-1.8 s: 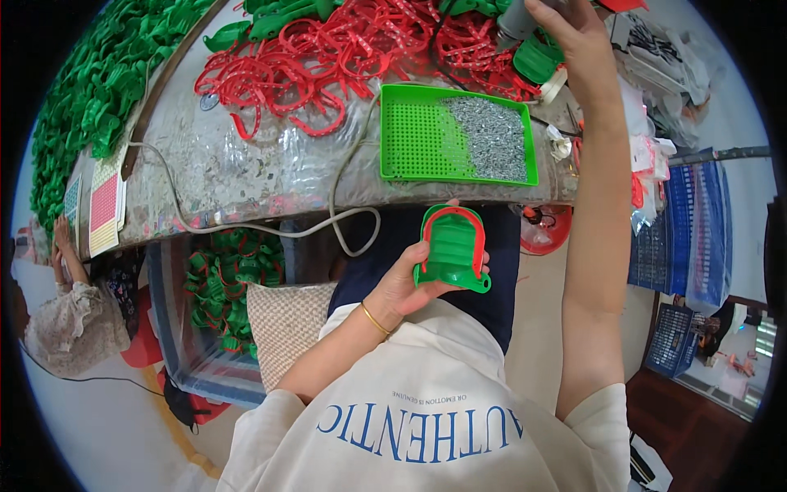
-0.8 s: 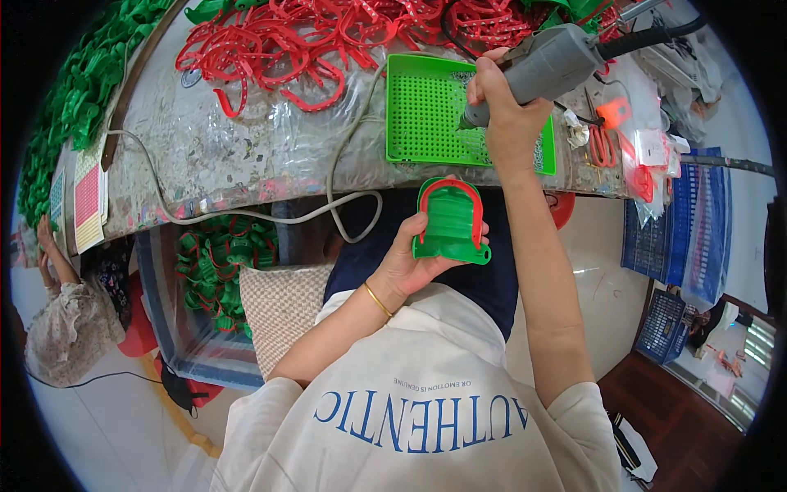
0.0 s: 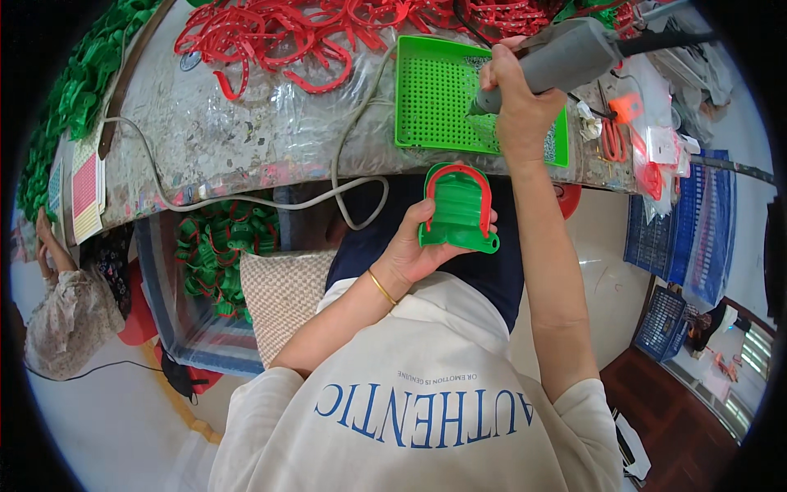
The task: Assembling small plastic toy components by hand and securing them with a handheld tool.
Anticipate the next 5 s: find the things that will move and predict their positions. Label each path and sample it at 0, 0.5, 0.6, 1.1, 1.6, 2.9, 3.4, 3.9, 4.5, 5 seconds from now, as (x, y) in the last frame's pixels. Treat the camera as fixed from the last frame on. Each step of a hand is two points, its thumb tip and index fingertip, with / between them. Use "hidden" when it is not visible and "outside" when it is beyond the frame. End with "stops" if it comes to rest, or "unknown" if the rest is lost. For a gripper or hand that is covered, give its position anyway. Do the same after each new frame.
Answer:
gray electric screwdriver: (551, 61) (619, 141) (613, 144) (575, 179) (635, 104) (588, 189) (579, 313) (523, 351) (640, 111) (569, 85)
right hand: (498, 50)/(502, 46) (535, 90)/(539, 73) (526, 94)/(530, 77) (528, 108)/(532, 103) (565, 68)/(564, 48) (571, 103)/(570, 88) (545, 176)/(545, 157) (548, 192)/(552, 178) (563, 65)/(567, 48) (512, 67)/(517, 62)

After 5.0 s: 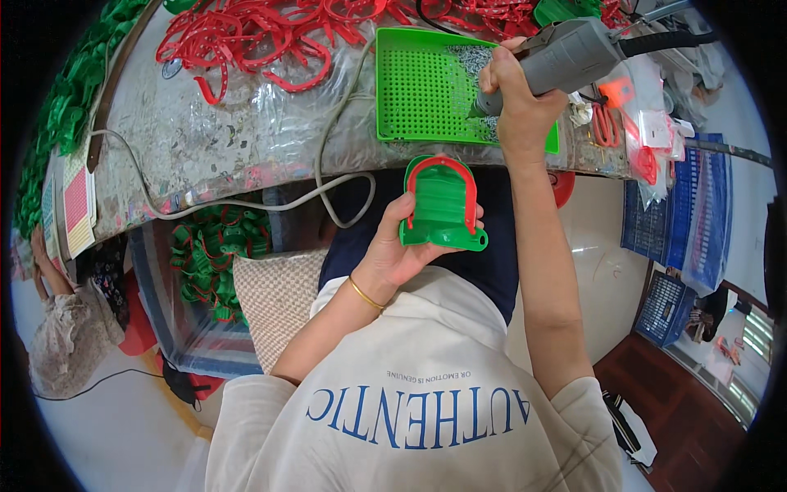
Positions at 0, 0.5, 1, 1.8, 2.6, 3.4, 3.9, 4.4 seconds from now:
gray electric screwdriver: (553, 64) (566, 85) (472, 292) (378, 307) (705, 53) hidden hidden hidden
green toy jaw with red teeth insert: (441, 203) (441, 195) (442, 208) (438, 222) hidden hidden hidden hidden
left hand: (409, 189)/(461, 184) (401, 174)/(459, 175) (408, 179)/(455, 172) (412, 186)/(451, 179) (200, 253)/(212, 246) outside outside outside
right hand: (495, 53)/(501, 47) (531, 48)/(537, 37) (476, 150)/(474, 114) (452, 173)/(454, 157) (640, 29)/(624, 8) (646, 151)/(661, 123) (574, 177)/(589, 149) unknown

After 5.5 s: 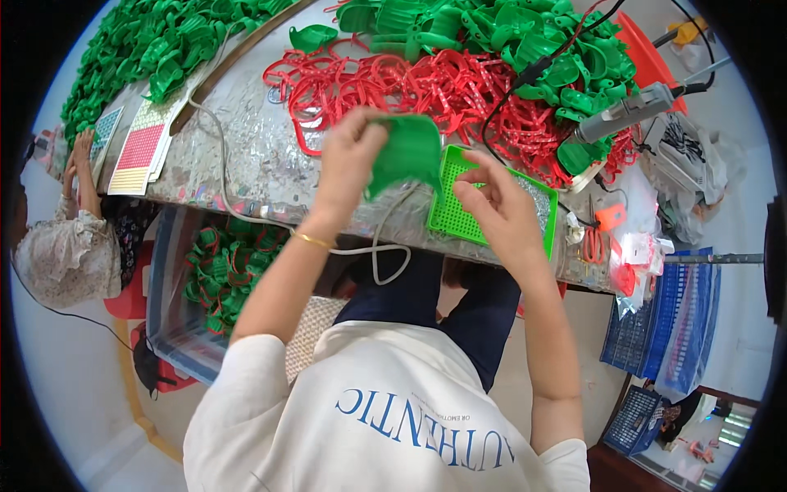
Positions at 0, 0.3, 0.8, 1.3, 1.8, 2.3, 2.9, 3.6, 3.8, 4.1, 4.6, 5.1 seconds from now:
green plastic toy jaw: (405, 154) (427, 219) (390, 235) (396, 236) (451, 269) (472, 274) (476, 279) (473, 280) (471, 281) (470, 279) (469, 281) (458, 284)
red U-shaped teeth insert: (384, 154) (384, 154) (381, 156) (443, 160) (454, 246) (480, 260) (488, 265) (485, 270) (477, 265) (475, 264) (473, 264) (465, 264)
left hand: (380, 126)/(388, 122) (402, 199)/(420, 192) (352, 217)/(400, 217) (358, 214)/(412, 217) (423, 240)/(463, 243) (448, 255)/(481, 256) (464, 285)/(475, 248) (468, 295)/(464, 236) (467, 294)/(464, 237) (466, 295)/(463, 238) (465, 290)/(467, 244) (426, 260)/(483, 270)
right hand: (460, 190)/(465, 160) (445, 220)/(448, 214) (403, 167)/(400, 158) (461, 136)/(451, 130) (469, 237)/(468, 222) (503, 273)/(504, 260) (499, 266)/(498, 258) (494, 267)/(493, 263) (490, 268)/(491, 263) (487, 268)/(488, 264) (489, 274)/(491, 265) (487, 280)/(487, 257)

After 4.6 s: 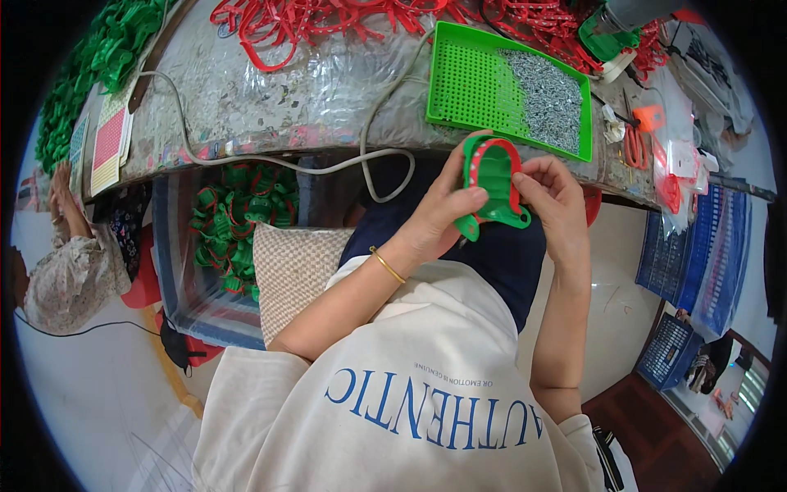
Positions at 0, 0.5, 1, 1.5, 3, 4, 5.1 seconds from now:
gray electric screwdriver: (633, 10) (633, 10) (633, 10) hidden (589, 64) (617, 73) (619, 109)
green plastic toy jaw: (492, 184) (476, 190) (475, 180) (504, 201) (486, 188) stops
red U-shaped teeth insert: (494, 162) (482, 163) (482, 152) (510, 175) (490, 166) stops
left hand: (487, 196)/(483, 140) (430, 163)/(509, 171) (433, 156)/(492, 136) (470, 171)/(524, 174) (456, 162)/(506, 172) (454, 160)/(502, 169) (456, 162)/(502, 158)
right hand: (517, 176)/(518, 165) (516, 182)/(512, 152) (610, 136)/(629, 115) outside (529, 50)/(536, 50) (569, 55)/(569, 55) (561, 82)/(561, 95)

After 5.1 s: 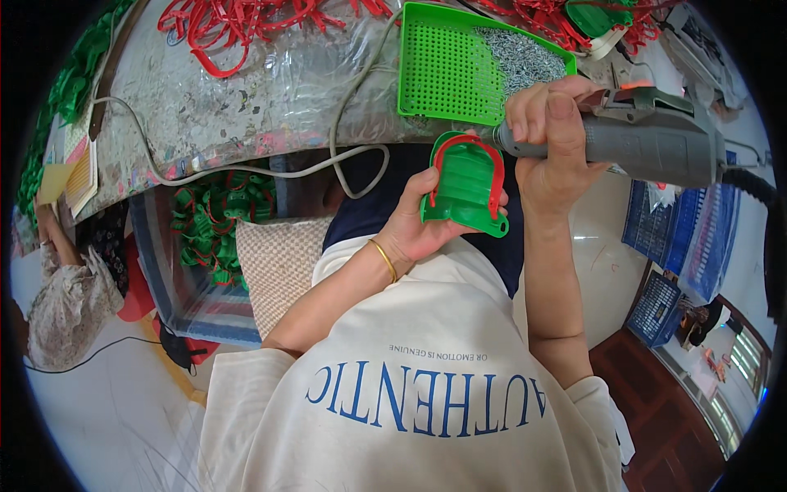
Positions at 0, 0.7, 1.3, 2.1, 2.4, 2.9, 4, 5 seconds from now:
gray electric screwdriver: (617, 138) (589, 79) (585, 79) (625, 186) (617, 191) (621, 201) (655, 93) (647, 102)
green plastic toy jaw: (465, 183) (457, 177) (456, 175) (457, 179) (460, 182) (458, 179) (452, 112) (454, 125)
red U-shaped teeth insert: (469, 157) (460, 153) (457, 152) (460, 154) (461, 156) (460, 153) (452, 77) (454, 93)
left hand: (432, 163)/(482, 147) (424, 158)/(479, 158) (423, 156)/(477, 158) (425, 159)/(478, 162) (427, 162)/(477, 161) (425, 159)/(477, 159) (409, 96)/(472, 80) (411, 108)/(474, 95)
right hand: (551, 90)/(550, 102) (528, 48)/(533, 43) (526, 49)/(533, 46) (572, 158)/(564, 136) (559, 161)/(557, 146) (572, 167)/(569, 151) (593, 42)/(577, 30) (587, 60)/(576, 37)

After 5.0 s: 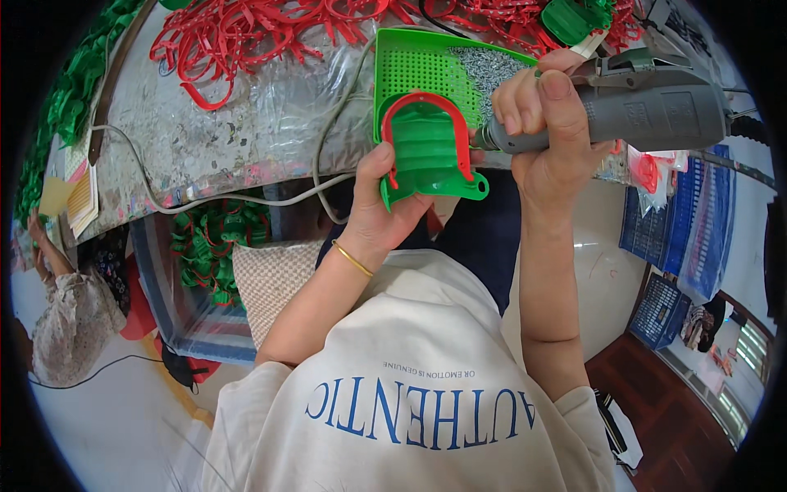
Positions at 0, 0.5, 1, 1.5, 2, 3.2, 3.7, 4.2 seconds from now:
gray electric screwdriver: (615, 111) (587, 116) (559, 104) (553, 110) (583, 198) (633, 167) (564, 96) (559, 100)
green plastic toy jaw: (427, 150) (404, 191) (429, 197) (426, 200) (427, 201) (426, 216) (424, 206) (422, 205)
red U-shaped teeth insert: (425, 118) (404, 161) (430, 174) (426, 176) (427, 177) (427, 193) (425, 184) (424, 183)
left hand: (381, 138)/(448, 117) (347, 179)/(431, 155) (397, 183)/(451, 175) (396, 185)/(448, 175) (396, 184)/(448, 175) (392, 199)/(446, 194) (390, 187)/(446, 185) (389, 189)/(443, 184)
right hand: (548, 74)/(536, 50) (525, 82)/(527, 71) (492, 81)/(498, 75) (498, 79)/(501, 77) (529, 171)/(531, 159) (581, 133)/(570, 105) (498, 75)/(507, 68) (496, 77)/(502, 71)

